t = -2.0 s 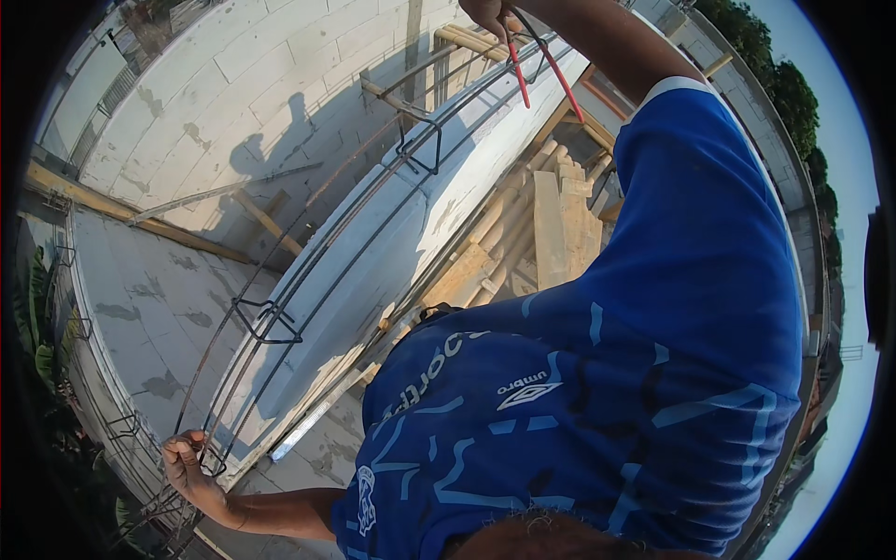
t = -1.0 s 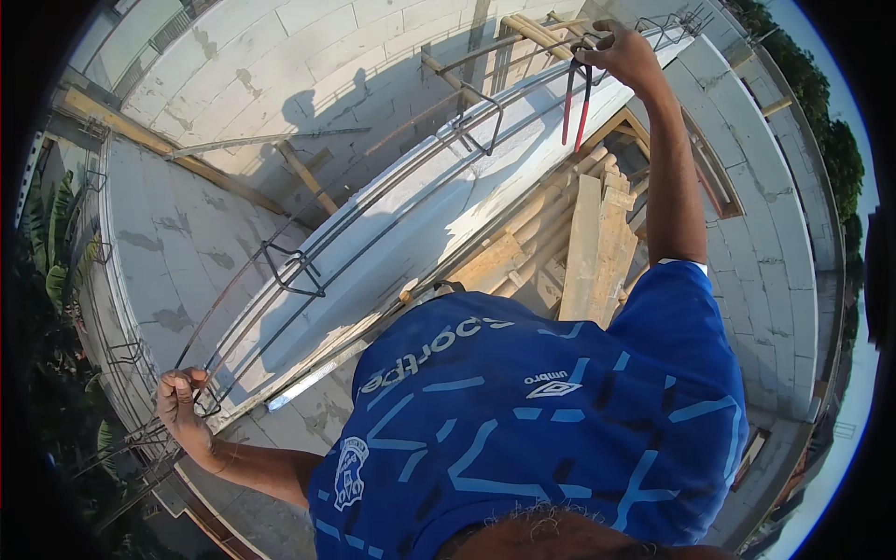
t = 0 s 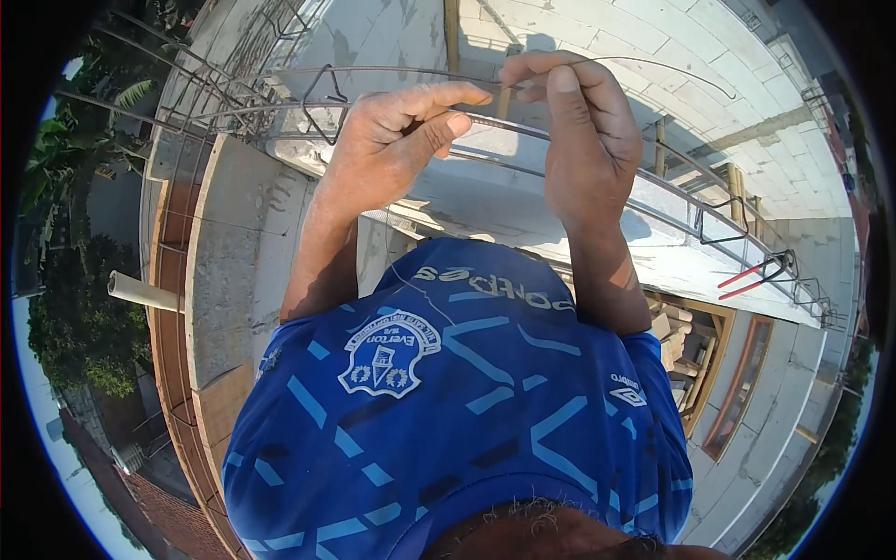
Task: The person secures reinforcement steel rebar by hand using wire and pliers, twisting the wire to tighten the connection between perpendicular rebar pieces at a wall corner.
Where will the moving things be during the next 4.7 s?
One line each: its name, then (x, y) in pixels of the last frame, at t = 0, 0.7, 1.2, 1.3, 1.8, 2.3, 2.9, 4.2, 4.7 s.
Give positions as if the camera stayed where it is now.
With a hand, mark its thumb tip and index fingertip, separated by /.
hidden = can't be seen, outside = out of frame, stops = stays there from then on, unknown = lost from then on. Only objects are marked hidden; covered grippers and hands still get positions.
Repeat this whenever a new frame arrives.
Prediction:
thin tie wire: (539, 73) (574, 179) (499, 209) (505, 213) (531, 114) (534, 135) (523, 165) (487, 143) (489, 194)
left hand: (466, 122)/(478, 99) (470, 250)/(485, 243) (466, 96)/(476, 80) (491, 102)/(496, 88) (493, 105)/(497, 100) (507, 103)/(514, 102) (513, 103)/(519, 95) (387, 89)/(420, 69) (445, 86)/(480, 79)
right hand: (557, 75)/(518, 63) (618, 69)/(595, 57) (558, 146)/(545, 131) (556, 140)/(541, 130) (554, 151)/(554, 136) (552, 164)/(538, 160) (550, 166)/(528, 159) (507, 176)/(488, 162) (495, 218)/(466, 234)

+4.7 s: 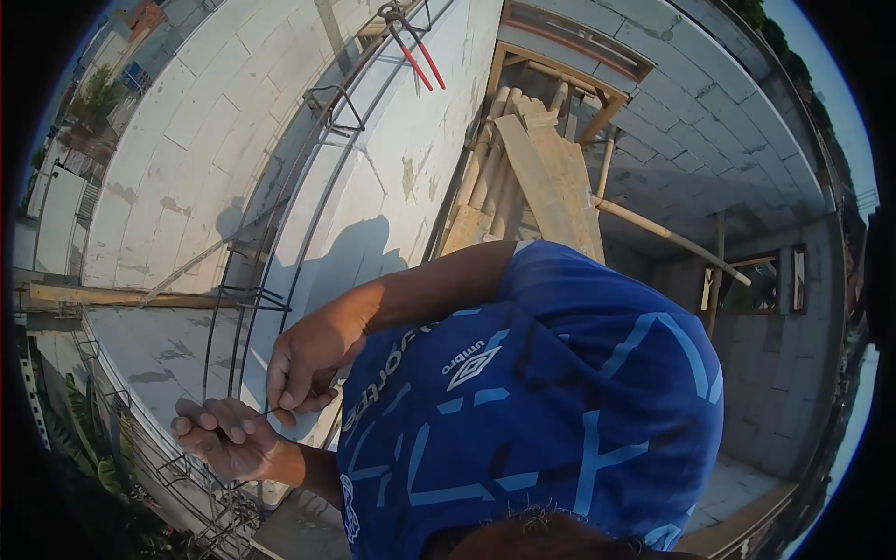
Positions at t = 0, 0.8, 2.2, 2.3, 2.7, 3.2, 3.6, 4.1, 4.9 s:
thin tie wire: (265, 413) (273, 408) (253, 451) (244, 442) (153, 354) (187, 355) (192, 355) (195, 360) (187, 360)
left hand: (195, 440)/(187, 421) (176, 419)/(180, 400) (193, 469)/(188, 446) (196, 453)/(189, 435) (224, 465)/(189, 477) (258, 450)/(229, 449) (267, 449)/(243, 457) (204, 459)/(193, 461) (230, 431)/(218, 431)
right hand: (284, 408)/(299, 426) (325, 380)/(334, 385) (276, 424)/(282, 432) (275, 424)/(278, 428) (175, 351)/(180, 351) (199, 346)/(198, 340) (206, 347)/(203, 343) (208, 351)/(203, 349) (197, 353)/(193, 350)

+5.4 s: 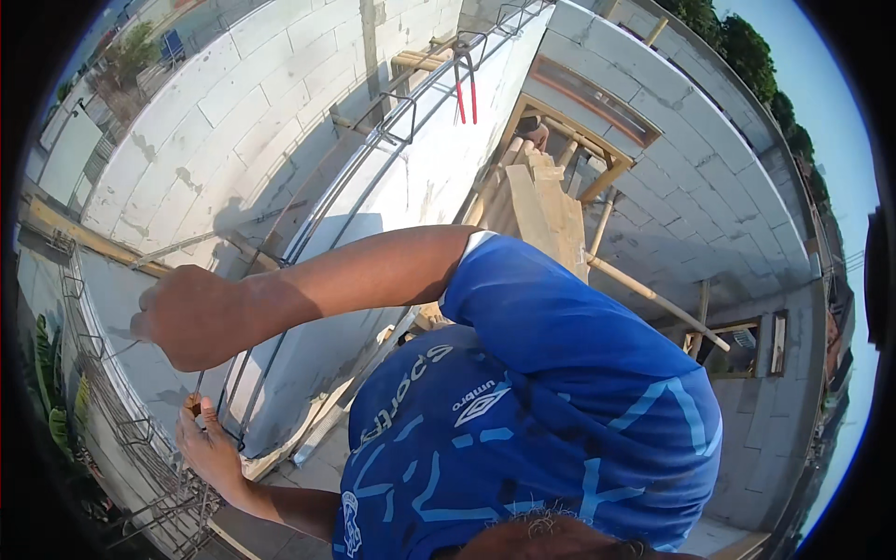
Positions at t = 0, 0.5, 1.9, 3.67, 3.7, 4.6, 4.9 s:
thin tie wire: (123, 349) (130, 352) hidden (153, 481) (153, 482) (170, 483) (175, 491)
left hand: (205, 401)/(194, 401) (206, 399)/(194, 399) (217, 393)/(198, 395) (222, 383)/(212, 395) (222, 383)/(213, 394) (213, 387)/(188, 381) (203, 391)/(181, 384)
right hand: (183, 340)/(170, 331) (181, 340)/(171, 324) (226, 116)/(233, 122) (158, 470)/(160, 468) (159, 468)/(160, 468) (175, 472)/(174, 477) (170, 484)/(171, 489)

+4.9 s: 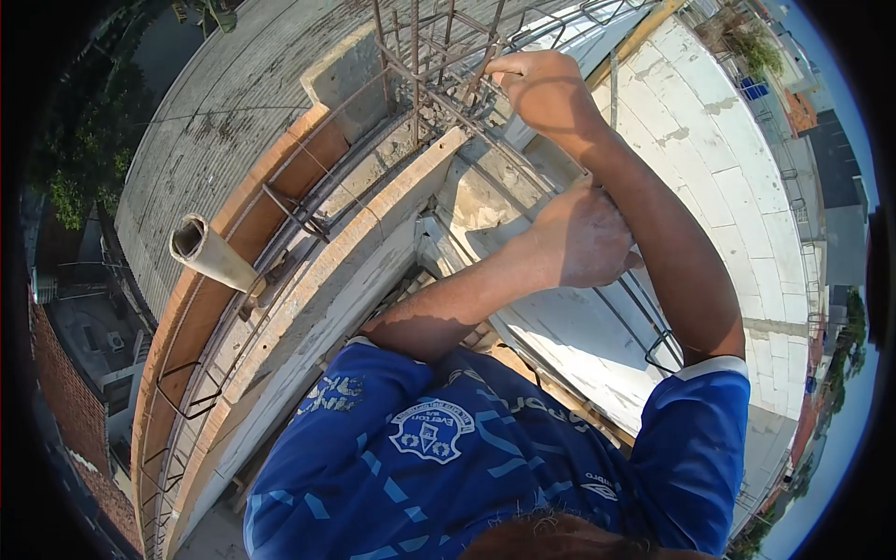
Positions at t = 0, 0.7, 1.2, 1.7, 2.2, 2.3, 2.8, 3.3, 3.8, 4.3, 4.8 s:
thin tie wire: (484, 73) (483, 66) (489, 63) (517, 98) (483, 83) (483, 83) (479, 77) (471, 79) (465, 75) stops
left hand: (644, 251)/(651, 214) (632, 247)/(635, 230) (640, 257)/(638, 226) (637, 258)/(630, 224) (633, 261)/(625, 229) (629, 259)/(625, 227) (632, 258)/(630, 224) (628, 246)/(632, 228) (618, 241)/(623, 236) (611, 241)/(614, 232) (558, 204)/(570, 196)
right hand: (503, 77)/(486, 67) (508, 72)/(483, 63) (506, 66)/(491, 57) (532, 96)/(521, 97) (495, 86)/(483, 85) (493, 84)/(482, 83) (492, 83)/(481, 82) (478, 78)/(471, 74) (471, 75)/(466, 77) (480, 73)/(464, 78) (480, 72)/(464, 80)

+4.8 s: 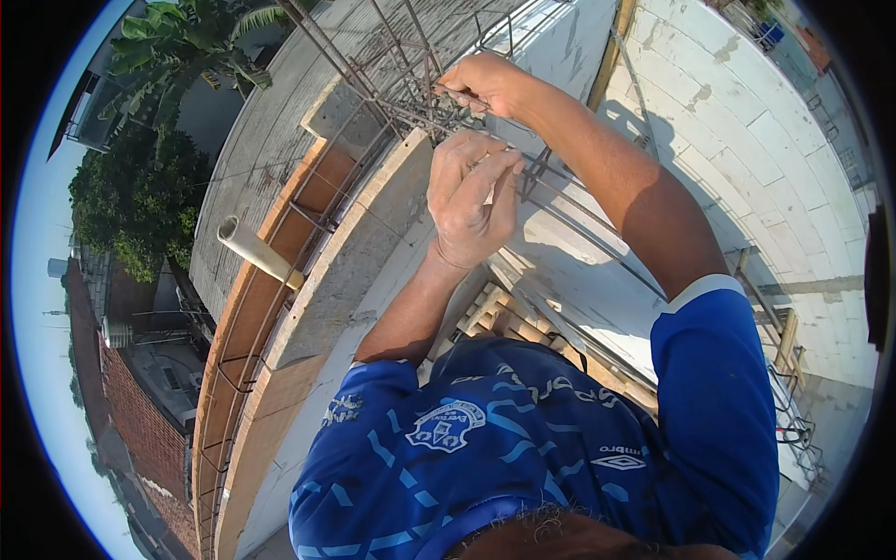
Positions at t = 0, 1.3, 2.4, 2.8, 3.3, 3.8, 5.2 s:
left hand: (510, 164)/(509, 152) (402, 100)/(394, 96) (408, 96)/(400, 93) (402, 90)/(389, 93) (417, 85)/(405, 89) (426, 82)/(413, 88) (458, 102)/(431, 87)
right hand: (443, 81)/(435, 91) (438, 74)/(433, 81) (433, 71)/(429, 75) (433, 65)/(434, 68) (442, 70)/(442, 70) (438, 70)/(434, 67) (438, 81)/(448, 88)

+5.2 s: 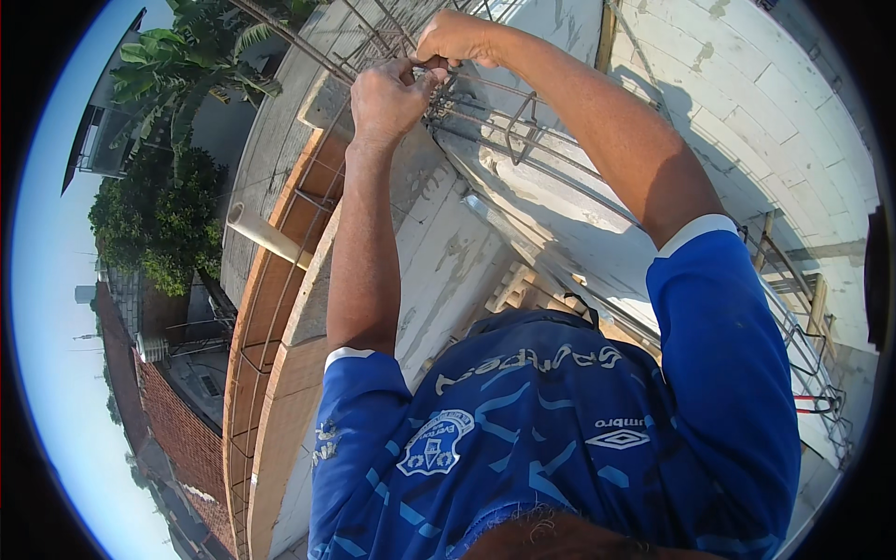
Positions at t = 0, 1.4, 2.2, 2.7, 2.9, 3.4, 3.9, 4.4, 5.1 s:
thin tie wire: (416, 64) (422, 73) (413, 66) (426, 55) (419, 59) (418, 62) (425, 61) (428, 38) (420, 59)
left hand: (440, 78)/(414, 68) (464, 124)/(456, 127) (479, 107)/(501, 120) stops
right hand: (417, 61)/(428, 66) (425, 61)/(434, 55) (412, 61)/(433, 61) (437, 57)/(435, 47) (443, 60)/(430, 56) (445, 50)/(420, 56) (434, 65)/(439, 57) (438, 38)/(439, 38) (448, 48)/(424, 50)

